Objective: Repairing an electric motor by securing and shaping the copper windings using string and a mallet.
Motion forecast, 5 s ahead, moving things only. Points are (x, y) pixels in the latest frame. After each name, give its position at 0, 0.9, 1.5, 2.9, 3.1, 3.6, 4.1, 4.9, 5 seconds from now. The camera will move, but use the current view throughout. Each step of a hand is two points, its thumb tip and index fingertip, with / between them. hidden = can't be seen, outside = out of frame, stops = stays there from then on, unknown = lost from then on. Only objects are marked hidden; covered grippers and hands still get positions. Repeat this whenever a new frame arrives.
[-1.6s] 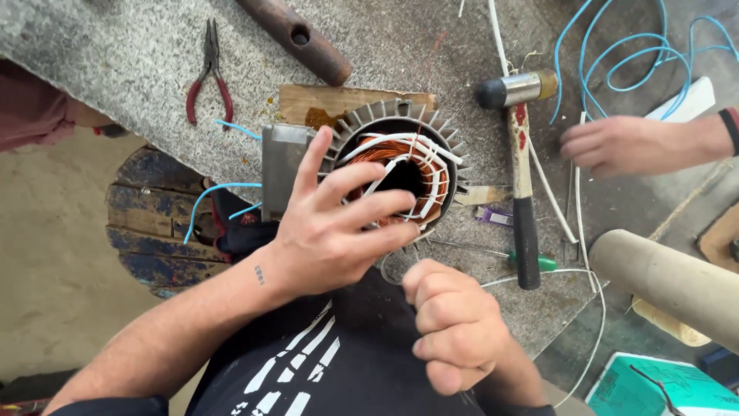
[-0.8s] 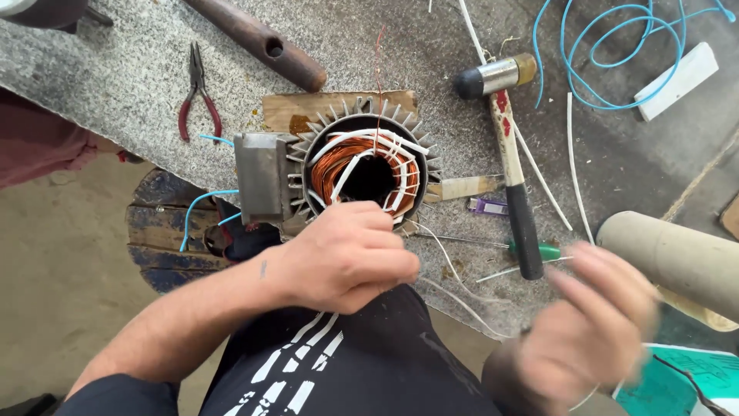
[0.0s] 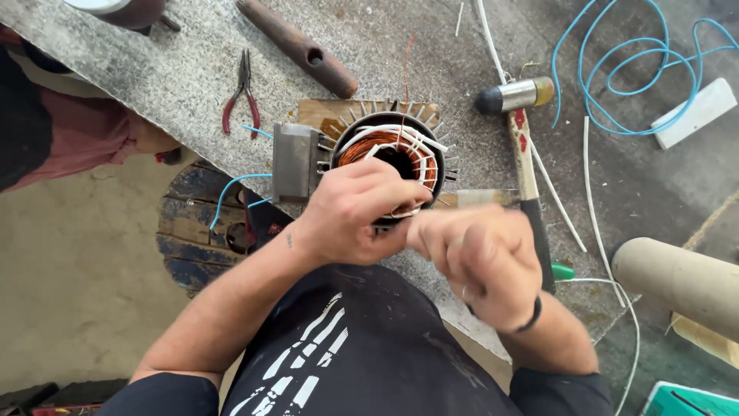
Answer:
electric motor stator with copper windings: (388, 169) (397, 182) (390, 176) (364, 154) (362, 153) (357, 153) (356, 151) (382, 154) (383, 154)
thin white lacing string: (409, 229) (414, 255) (428, 311) (403, 303) (395, 303) (398, 304) (390, 287) (416, 258) (411, 220)
left hand: (407, 211)/(413, 212) (410, 233)/(415, 232) (385, 236)/(394, 239) (346, 191)/(357, 201) (341, 191)/(356, 200) (338, 195)/(354, 205) (333, 190)/(352, 203) (369, 174)/(384, 189) (373, 167)/(381, 184)
right hand: (473, 240)/(477, 291) (477, 339)/(476, 346) (538, 330)/(553, 346) (434, 220)/(456, 224) (431, 225)/(444, 233) (432, 213)/(462, 223) (427, 217)/(453, 229) (412, 251)/(459, 257) (400, 234)/(434, 238)

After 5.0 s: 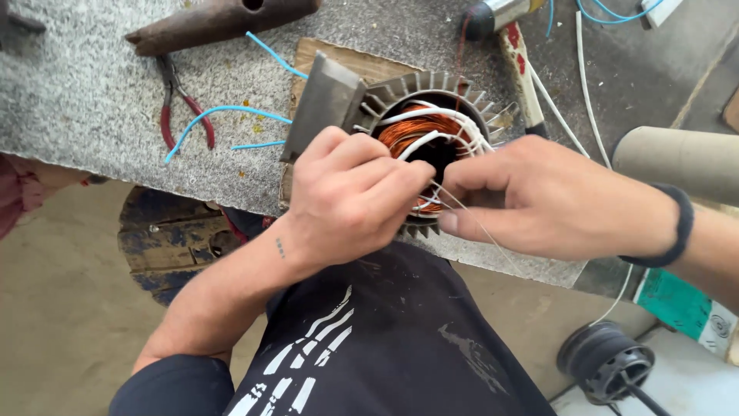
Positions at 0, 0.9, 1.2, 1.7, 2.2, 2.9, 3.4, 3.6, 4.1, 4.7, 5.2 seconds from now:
electric motor stator with copper windings: (418, 146) (443, 153) (448, 157) (452, 164) (442, 166) (433, 158) (419, 149) (411, 146) (411, 140) (416, 140) (415, 145)
thin white lacing string: (464, 210) (462, 239) (498, 241) (510, 251) (550, 204) (551, 169) (554, 175) (555, 173) (551, 168) (546, 179) (437, 218)
left hand: (415, 170)/(421, 180) (466, 215)/(447, 215) (470, 237)/(459, 226) (475, 235)/(455, 237) (450, 252)/(446, 247) (444, 249)/(438, 245) (400, 224)/(404, 196) (400, 229)/(412, 193) (424, 213)/(419, 194) (433, 204)/(414, 204) (432, 203)/(417, 200)
right hand: (445, 223)/(485, 216) (494, 246)/(455, 244) (550, 260)/(499, 256) (582, 276)/(545, 266) (523, 285)/(511, 279) (470, 213)/(457, 203) (451, 217)/(448, 210) (448, 217)/(446, 211) (463, 222)/(448, 210) (448, 236)/(444, 218) (487, 169)/(527, 172)

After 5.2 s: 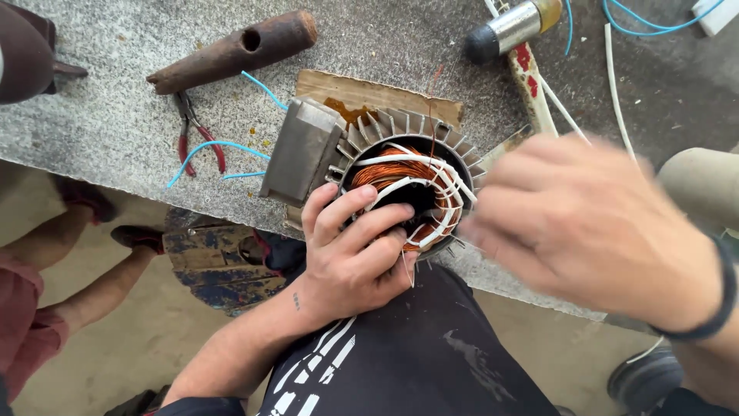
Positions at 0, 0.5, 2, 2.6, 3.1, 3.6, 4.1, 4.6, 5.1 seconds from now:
thin white lacing string: (410, 268) (447, 294) (438, 328) (504, 212) (484, 197) (520, 227) (532, 228) (487, 144) (485, 167)
flat tape-wrapped wooden tool: (501, 150) (501, 150) (501, 150) hidden hidden hidden hidden (480, 190) (543, 350)
left hand: (411, 249)/(400, 242) (410, 261)/(399, 247) (438, 328)/(393, 299) (456, 251)/(408, 261) (470, 225)/(421, 237) (451, 229)/(404, 241) (479, 220)/(422, 223) (430, 169)/(391, 209) (441, 190)/(382, 208)
right hand: (463, 222)/(507, 226) (427, 233)/(426, 262) outside (426, 219)/(389, 88) (428, 170)/(382, 69) (416, 198)/(407, 68) (419, 194)/(415, 65) (491, 193)/(485, 168) (534, 350)/(551, 335)

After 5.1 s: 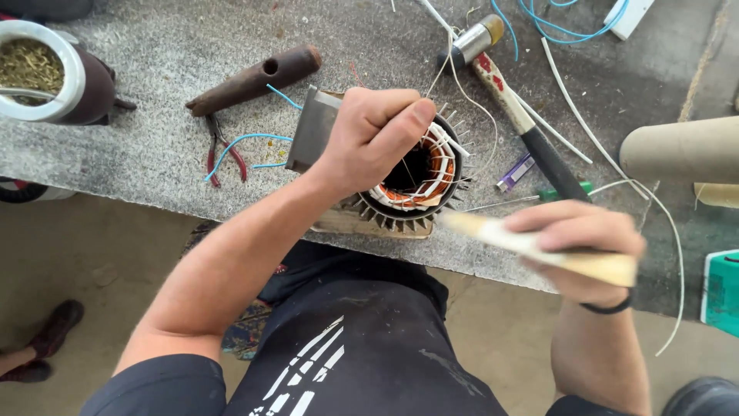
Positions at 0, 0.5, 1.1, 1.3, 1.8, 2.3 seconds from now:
thin white lacing string: (456, 81) (439, 90) (442, 99) (444, 106) (447, 90) (444, 87)
flat tape-wrapped wooden tool: (537, 246) (480, 217) (467, 211) (437, 227) (411, 228) (423, 218)
right hand: (532, 258)/(542, 240) (462, 231)/(466, 214) (455, 227)/(452, 210) (438, 231)/(423, 219) (481, 241)/(445, 251) (488, 205)/(468, 232)

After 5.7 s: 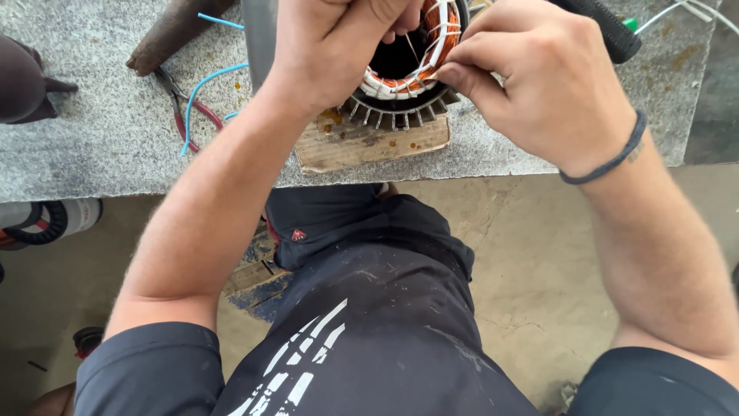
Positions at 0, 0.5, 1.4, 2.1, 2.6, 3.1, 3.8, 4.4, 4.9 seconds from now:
electric motor stator with copper windings: (393, 52) (393, 52) (393, 52) (393, 52) (393, 52) (390, 37) (395, 30) (394, 33) (392, 10)
thin white lacing string: hidden outside (517, 106) (525, 78) (591, 49) (569, 115) (569, 137) (601, 76) (530, 117)
right hand: (440, 68)/(456, 68) (443, 65)/(455, 66) (464, 26)/(439, 39) (461, 91)/(427, 58) outside/(479, 57) (484, 84)/(484, 114) (508, 116)/(496, 135) (541, 89)/(508, 131) (524, 150)/(491, 137)

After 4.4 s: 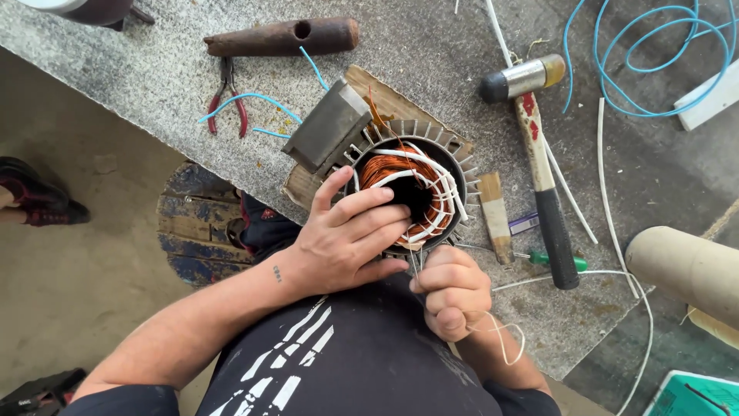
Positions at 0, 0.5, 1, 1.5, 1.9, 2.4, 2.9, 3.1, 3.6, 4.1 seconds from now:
electric motor stator with copper windings: (398, 187) (400, 182) (396, 174) (397, 171) (390, 162) (387, 158) (389, 163) (389, 159) (392, 158) (392, 169)
thin white lacing string: (497, 329) (432, 326) (436, 312) (398, 318) (386, 315) (380, 300) (382, 309) (384, 311) (382, 302) (379, 309)
mallet with black and yellow head: (538, 156) (538, 156) (536, 154) (535, 153) (593, 161) (461, 249) (470, 258) (510, 275) (480, 256) (452, 270)
left hand: (410, 266)/(407, 225) (424, 285)/(412, 269) (411, 284)/(387, 274) (393, 277)/(377, 267) (405, 283)/(376, 271) (394, 278)/(361, 271) (391, 282)/(357, 277) (387, 282)/(355, 276) (383, 284)/(354, 277) (380, 289)/(356, 279)
right hand: (451, 314)/(428, 308) (412, 348)/(405, 315) (549, 181)/(558, 160) (523, 157)/(556, 135) (567, 180)/(599, 168) (480, 276)/(477, 233) (487, 285)/(482, 253) (511, 298)/(514, 289) (495, 285)/(491, 245) (472, 288)/(464, 247)

